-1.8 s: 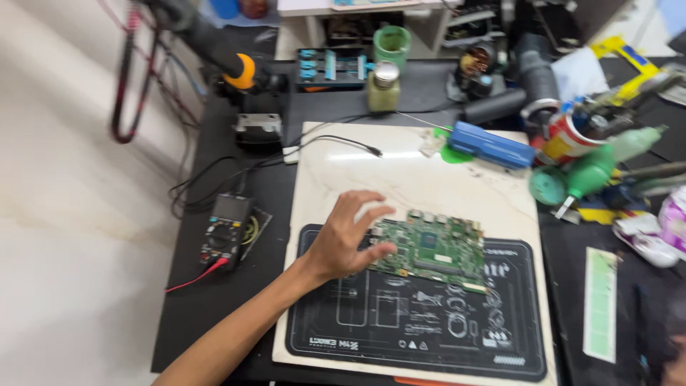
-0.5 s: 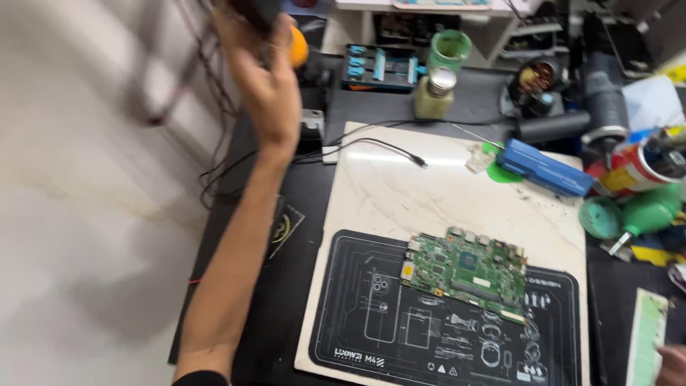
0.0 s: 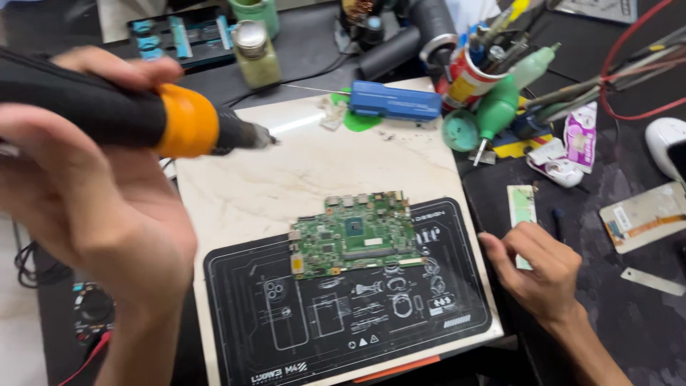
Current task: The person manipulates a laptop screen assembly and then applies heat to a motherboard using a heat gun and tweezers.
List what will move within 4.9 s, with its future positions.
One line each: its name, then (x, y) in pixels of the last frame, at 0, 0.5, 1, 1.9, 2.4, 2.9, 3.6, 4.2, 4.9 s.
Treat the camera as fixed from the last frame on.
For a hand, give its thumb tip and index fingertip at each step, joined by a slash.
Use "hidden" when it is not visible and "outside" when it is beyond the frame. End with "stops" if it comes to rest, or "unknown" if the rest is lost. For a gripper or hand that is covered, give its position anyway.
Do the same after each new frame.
black and orange heat gun: (96, 110) (266, 125) (211, 141) outside outside outside outside outside outside
green flux jar: (255, 14) (255, 14) (255, 14) (255, 14) (255, 14) (252, 7) outside (344, 140) (350, 149)
left hand: (48, 149)/(22, 95) (295, 140)/(282, 98) (269, 131)/(245, 100) outside outside outside outside (4, 48)/outside (368, 186)/(310, 94)
right hand: (486, 235)/(502, 245) (437, 265)/(437, 249) (442, 268)/(442, 255) (289, 61)/(296, 33) (281, 49)/(290, 2) (270, 41)/outside (285, 25)/outside (343, 174)/(350, 120) (508, 68)/(530, 49)

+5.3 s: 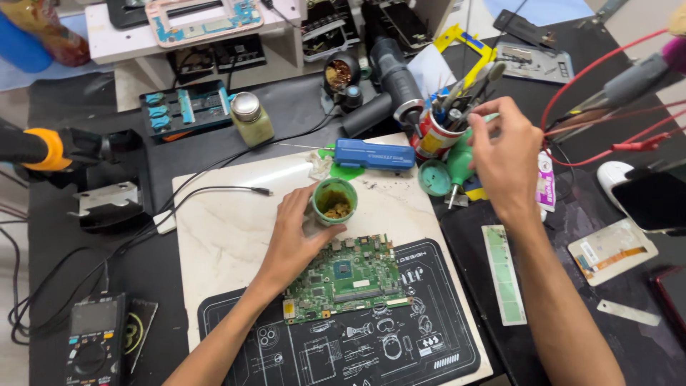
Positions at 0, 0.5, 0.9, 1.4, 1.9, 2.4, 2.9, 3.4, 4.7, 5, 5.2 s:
green flux jar: (333, 204) (336, 216) (321, 214) (303, 218) (308, 219) stops
metal tweezers: hidden (480, 175) (412, 224) (449, 236) (390, 262) (386, 265) (383, 266) (385, 267) (381, 275) stops
left hand: (347, 231)/(327, 185) (336, 238)/(335, 195) (332, 240)/(311, 197) (319, 236)/(291, 212) (322, 238)/(301, 222) (320, 237)/(304, 221) (324, 239)/(305, 223) (323, 239)/(303, 224) (317, 238)/(299, 227) stops
right hand: (473, 115)/(477, 114) (487, 157)/(461, 149) (421, 242)/(414, 217) (423, 255)/(407, 239) (377, 271)/(384, 249) (373, 272)/(376, 251) (370, 272)/(373, 251) (371, 270)/(376, 250) (366, 277)/(374, 258) stops

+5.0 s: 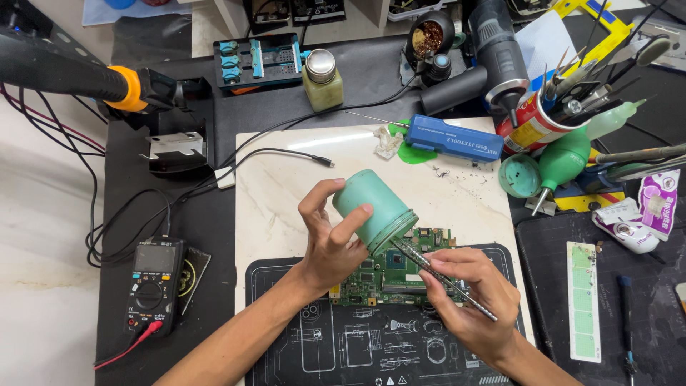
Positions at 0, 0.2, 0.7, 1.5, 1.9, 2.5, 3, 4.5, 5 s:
black and orange heat gun: (73, 73) (73, 73) (73, 73) (73, 73) (77, 69) outside (330, 195) (369, 192) (375, 194)
green flux jar: (374, 209) (374, 210) (374, 204) (365, 186) (365, 186) (365, 186) hidden hidden hidden
metal tweezers: (444, 280) (444, 279) (453, 276) (436, 238) (380, 251) (426, 250) (534, 253) (493, 273) (493, 276)
left hand: (380, 225)/(366, 214) (380, 225)/(366, 214) (383, 224)/(365, 200) (256, 174)/(222, 150) (114, 80)/(69, 58) (90, 115)/outside (353, 215)/(329, 144) (402, 190)/(394, 177) (407, 192)/(400, 182)
right hand: (426, 277)/(438, 262) (426, 275)/(439, 261) (440, 275)/(454, 259) (436, 243)/(429, 228) (384, 257)/(376, 243) (429, 256)/(422, 245) (547, 261)/(538, 249) (489, 281)/(495, 269) (487, 284)/(493, 272)

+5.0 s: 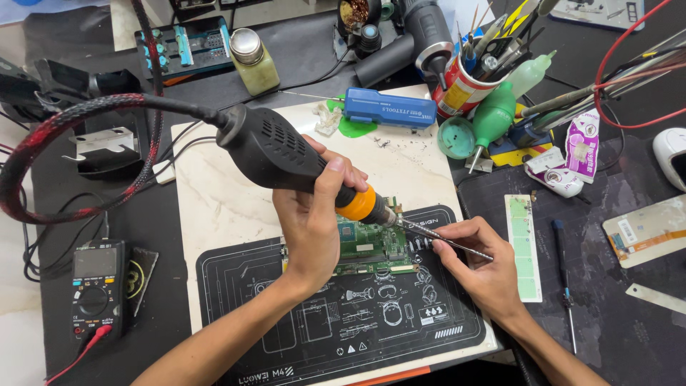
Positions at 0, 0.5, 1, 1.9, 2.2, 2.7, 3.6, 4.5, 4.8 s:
black and orange heat gun: (305, 168) (303, 168) (308, 171) (304, 171) (305, 171) (281, 165) (209, 167) (291, 164) (288, 162)
metal tweezers: (444, 239) (445, 238) (445, 238) (446, 237) (446, 238) (462, 227) (451, 154) (438, 223) (440, 233)
round green jar lid: (457, 137) (457, 137) (457, 137) (457, 137) (457, 137) (457, 137) (458, 135) (417, 219) (423, 216)
left hand: (338, 163)/(331, 153) (337, 164)/(329, 153) (342, 167)/(335, 156) (340, 167)/(333, 155) (339, 167)/(334, 155) (321, 158)/(310, 143) (253, 154)/(241, 137) (335, 156)/(322, 138) (334, 156)/(322, 139)
right hand: (439, 247)/(443, 236) (441, 247)/(445, 235) (440, 247)/(445, 235) (442, 246)/(446, 234) (441, 246)/(445, 234) (461, 232)/(460, 219) (454, 165)/(463, 156) (440, 244)/(436, 218) (439, 250)/(441, 232)

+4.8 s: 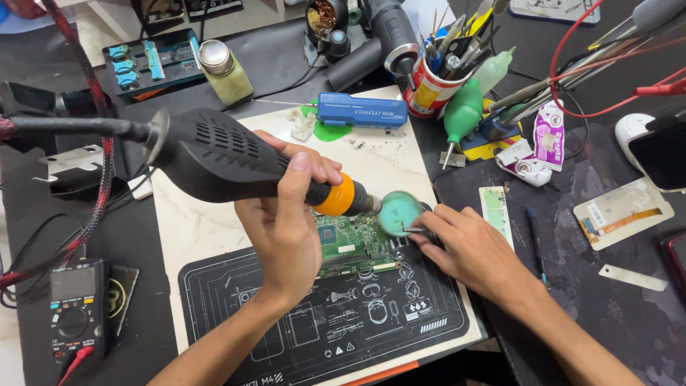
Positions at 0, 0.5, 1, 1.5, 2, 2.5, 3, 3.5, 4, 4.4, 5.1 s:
black and orange heat gun: (257, 169) (305, 163) (307, 163) (322, 164) (332, 163) (327, 161) (329, 163) (330, 165) (279, 151) (245, 166) (279, 177)
metal tweezers: (418, 229) (460, 203) (433, 222) (475, 190) (484, 185) (460, 196) (458, 196) (458, 196) (456, 201) (432, 219) (431, 207)
round green jar lid: (400, 213) (419, 209) (417, 222) (402, 194) stops
left hand: (302, 161)/(290, 145) (344, 157)/(334, 144) (348, 157)/(336, 140) (357, 159)/(348, 143) (368, 162)/(363, 152) (363, 158)/(357, 145) (365, 161)/(359, 145) (367, 162)/(364, 150) (325, 146)/(315, 135) (293, 162)/(285, 153) (315, 175)/(310, 163)
right hand: (418, 246)/(419, 228) (442, 223)/(438, 196) (414, 260)/(415, 195) (468, 206)/(462, 177) (482, 195)/(486, 178) (457, 204)/(466, 191) (455, 204)/(462, 193) (455, 203)/(462, 192) (454, 206)/(464, 195) (429, 225)/(434, 213) (431, 212)/(438, 201)

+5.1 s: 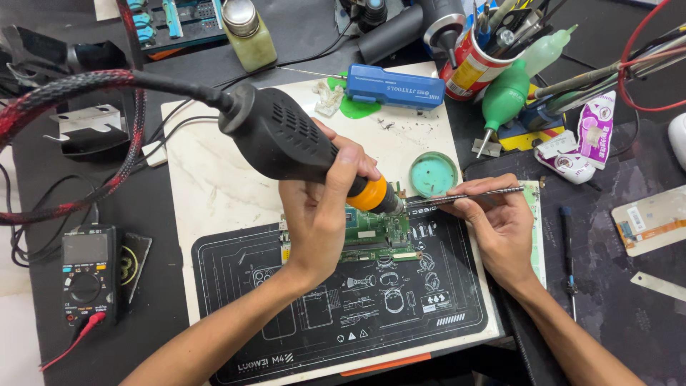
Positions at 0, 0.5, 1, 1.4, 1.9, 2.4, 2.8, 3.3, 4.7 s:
metal tweezers: (463, 197) (464, 198) (465, 199) (465, 198) (473, 195) (472, 196) (474, 183) (469, 189) (467, 192)
right hand: (462, 202)/(471, 192) (463, 204)/(472, 193) (464, 205)/(474, 194) (464, 205)/(473, 194) (472, 199)/(479, 189) (493, 195)/(481, 191) (488, 184)/(483, 179) (481, 190)/(485, 181) (480, 193)/(485, 184)

